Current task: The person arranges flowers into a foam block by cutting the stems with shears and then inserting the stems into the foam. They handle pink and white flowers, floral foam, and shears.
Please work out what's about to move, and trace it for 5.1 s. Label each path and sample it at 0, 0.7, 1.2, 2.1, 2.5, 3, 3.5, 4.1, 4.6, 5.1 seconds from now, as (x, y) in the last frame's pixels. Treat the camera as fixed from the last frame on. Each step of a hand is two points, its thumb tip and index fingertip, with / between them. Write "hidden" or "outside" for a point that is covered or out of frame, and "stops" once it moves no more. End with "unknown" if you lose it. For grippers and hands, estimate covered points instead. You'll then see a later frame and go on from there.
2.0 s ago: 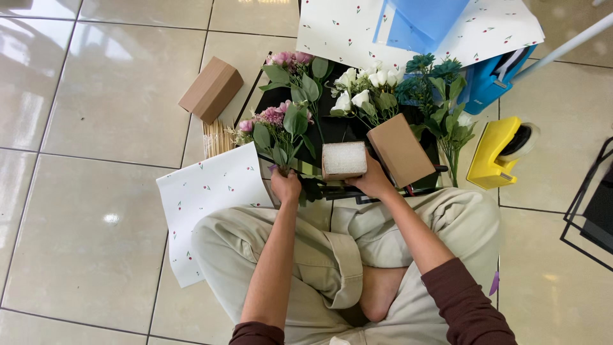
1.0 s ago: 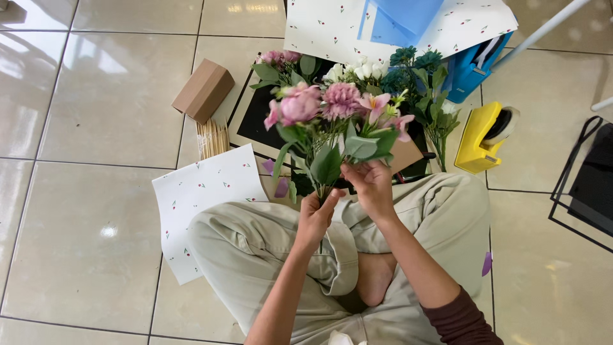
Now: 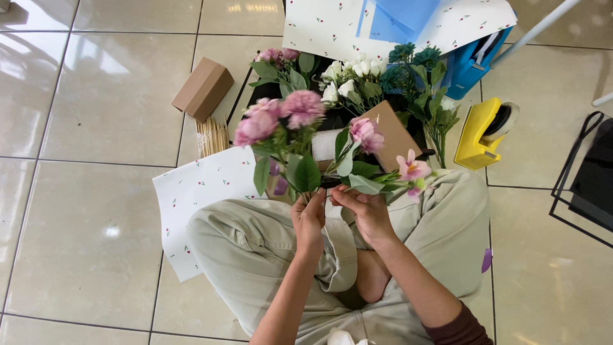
pink artificial flower bunch: (316, 146) (333, 151) (319, 166) (311, 158) (290, 158) (265, 150) (269, 142) (264, 143) (257, 149) (260, 147)
red-handled shears: (426, 153) (426, 153) (426, 153) (426, 153) (426, 153) (426, 153) (426, 153) (410, 166) (402, 178) (426, 163)
brown cardboard box: (391, 136) (391, 136) (391, 136) (391, 136) (391, 136) (379, 134) (358, 136) stops
left hand: (322, 190)/(320, 204) (337, 200)/(333, 219) (320, 195)/(317, 216) (322, 203)/(314, 211) (305, 185)/(304, 196) (278, 180)/(281, 191) (284, 177)/(283, 187) (280, 183)/(280, 193) (277, 189)/(279, 198) (280, 189)/(281, 198)
right hand: (335, 194)/(339, 193) (337, 183)/(337, 184) (329, 194)/(327, 191) (330, 212)/(331, 189) (325, 202)/(321, 193) (386, 147)/(404, 140) (390, 177)/(405, 148) (397, 182)/(409, 169) (403, 179)/(409, 171) (429, 131)/(429, 134)

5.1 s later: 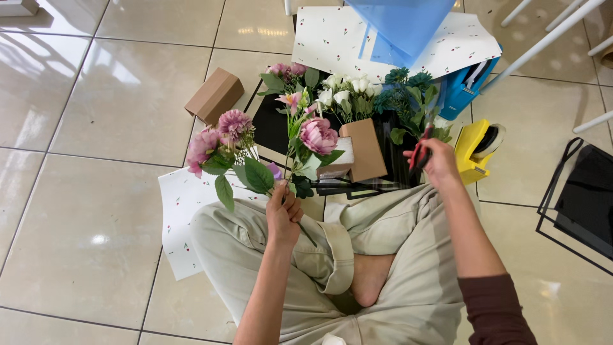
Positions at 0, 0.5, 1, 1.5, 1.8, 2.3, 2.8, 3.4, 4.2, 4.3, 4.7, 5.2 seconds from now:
pink artificial flower bunch: (267, 147) (282, 148) (299, 135) (314, 130) (328, 134) (337, 129) (345, 127) (349, 118) (345, 130) (348, 124) (364, 109) (358, 110)
red-handled shears: (420, 149) (404, 153) (355, 176) (343, 154) (339, 143) (352, 157) (361, 136) (360, 136) (361, 147) (361, 136) (369, 114) (366, 142)
left hand: (283, 187)/(284, 195) (305, 183)/(295, 190) (313, 175)/(316, 180) (324, 184)/(317, 191) (325, 186)/(317, 193) (333, 183)/(331, 191) (340, 184)/(337, 192) (341, 175)/(342, 192) (342, 173)/(347, 188) (347, 170)/(353, 189) (346, 166)/(351, 184) (341, 165)/(346, 185)
right hand: (422, 142)/(423, 145) (392, 202)/(390, 212) (342, 216)/(344, 218) (334, 198)/(342, 204) (341, 200)/(357, 209) (346, 192)/(357, 205) (358, 191)/(364, 199) (343, 188)/(351, 191) (357, 177)/(365, 176) (363, 179)/(364, 177) (361, 183)/(360, 182) (340, 200)/(355, 203)

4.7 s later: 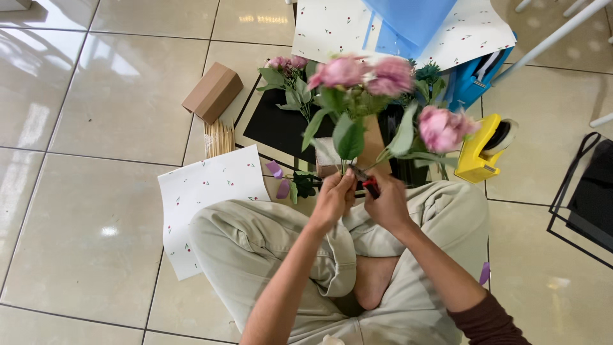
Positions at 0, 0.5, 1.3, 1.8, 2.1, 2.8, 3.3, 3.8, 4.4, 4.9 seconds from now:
pink artificial flower bunch: (369, 110) (363, 111) (334, 109) (333, 113) (326, 108) (324, 108) (335, 116) (328, 111) (323, 112) (315, 126)
red-handled shears: (369, 183) (359, 185) (347, 177) (354, 178) (350, 174) (369, 185) (356, 188) (351, 185) (347, 176) (354, 176)
left hand: (350, 170)/(354, 190) (345, 169)/(349, 189) (328, 163)/(335, 183) (336, 169)/(340, 184) (325, 163)/(337, 175) (327, 169)/(336, 179) (336, 181)/(344, 189) (333, 172)/(344, 183) (329, 168)/(343, 179) (334, 169)/(344, 181)
right hand: (366, 186)/(365, 185) (344, 204)/(359, 207) (338, 190)/(342, 195) (358, 168)/(375, 162) (353, 178)/(347, 165) (373, 199)/(368, 184) (355, 199)/(355, 189) (339, 195)/(351, 200) (354, 180)/(353, 184) (354, 184)/(361, 174)

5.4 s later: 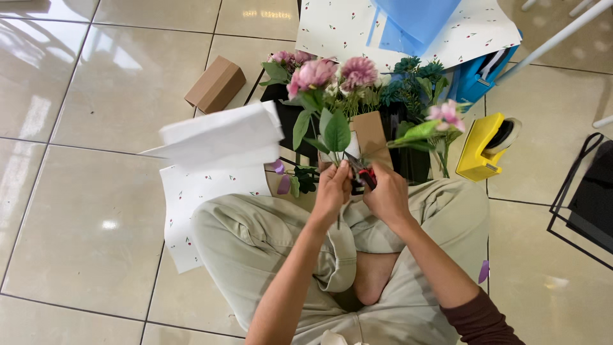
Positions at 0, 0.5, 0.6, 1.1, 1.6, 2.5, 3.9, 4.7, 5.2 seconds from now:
pink artificial flower bunch: (333, 103) (350, 97) (341, 101) (347, 103) (328, 104) (381, 119) (379, 121) (368, 115) (346, 111)
red-handled shears: (364, 173) (369, 177) (367, 171) (391, 171) (390, 170) (395, 168) (390, 176) (412, 145) (361, 186)
left hand: (343, 162)/(351, 177) (350, 160)/(356, 180) (347, 162)/(355, 180) (351, 169)/(357, 191) (323, 170)/(345, 175) (349, 187)/(359, 187) (353, 180)/(354, 199) (347, 177)/(354, 194) (336, 175)/(337, 191)
right hand: (367, 180)/(368, 180) (352, 202)/(361, 195) (367, 180)/(371, 175) (376, 182)/(383, 184) (383, 175)/(373, 161) (355, 174)/(377, 171) (358, 174)/(375, 170) (384, 143)/(401, 141) (370, 197)/(360, 175)

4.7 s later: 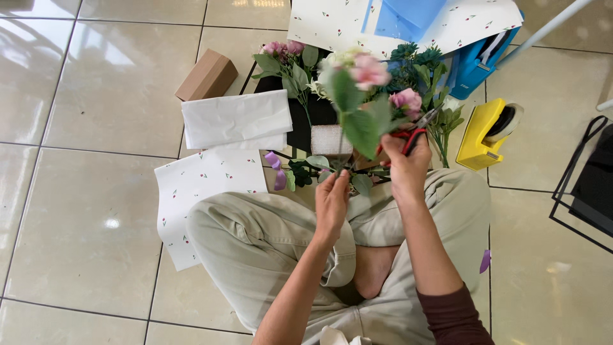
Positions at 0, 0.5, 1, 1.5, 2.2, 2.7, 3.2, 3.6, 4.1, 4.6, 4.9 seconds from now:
pink artificial flower bunch: (364, 105) (340, 102) (355, 109) (358, 106) (361, 110) (355, 101) (361, 91) (379, 103) (346, 81) (320, 96) (328, 98)
red-handled shears: (410, 136) (359, 179) (350, 179) (355, 187) (361, 173) (356, 171) (356, 170) (359, 184) (352, 160) (364, 165) (377, 171)
left hand: (344, 171)/(351, 188) (332, 169)/(334, 186) (341, 180)/(339, 189) (342, 177)/(342, 189) (347, 173)/(354, 185) (343, 166)/(352, 181) (343, 160)/(350, 181) (338, 160)/(341, 180) (338, 151)/(347, 170) (321, 167)/(343, 177) (323, 170)/(339, 177)
right hand: (381, 135)/(399, 132) (368, 190)/(357, 168) (363, 193)/(348, 170) (343, 198)/(348, 188) (361, 171)/(367, 177) (365, 171)/(363, 177) (357, 180)/(358, 164) (344, 209)/(351, 191) (345, 164)/(350, 172) (346, 161)/(346, 153) (369, 171)/(361, 160)

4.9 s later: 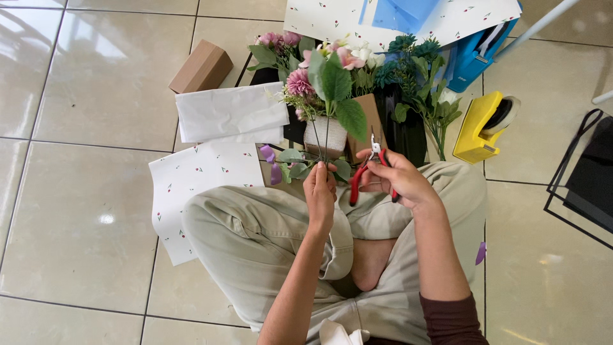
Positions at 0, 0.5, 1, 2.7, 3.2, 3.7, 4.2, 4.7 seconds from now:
pink artificial flower bunch: (326, 91) (359, 90) (369, 97) (377, 99) (363, 108) (380, 105) (341, 81) (339, 85)
red-handled shears: (374, 165) (357, 173) (358, 173) (357, 174) (370, 180) (359, 154) (380, 162) (389, 126)
left hand: (321, 164)/(336, 171) (345, 169)/(349, 179) (348, 171)/(349, 183) (342, 160)/(346, 175) (350, 161)/(353, 179) (348, 154)/(357, 172) (349, 152)/(363, 166) (351, 159)/(359, 164)
right hand: (366, 164)/(359, 154) (376, 187)/(353, 169) (373, 188)/(361, 178) (342, 189)/(353, 186) (354, 206)/(367, 187) (355, 168)/(361, 169) (364, 164)/(367, 168) (369, 133)/(370, 123)

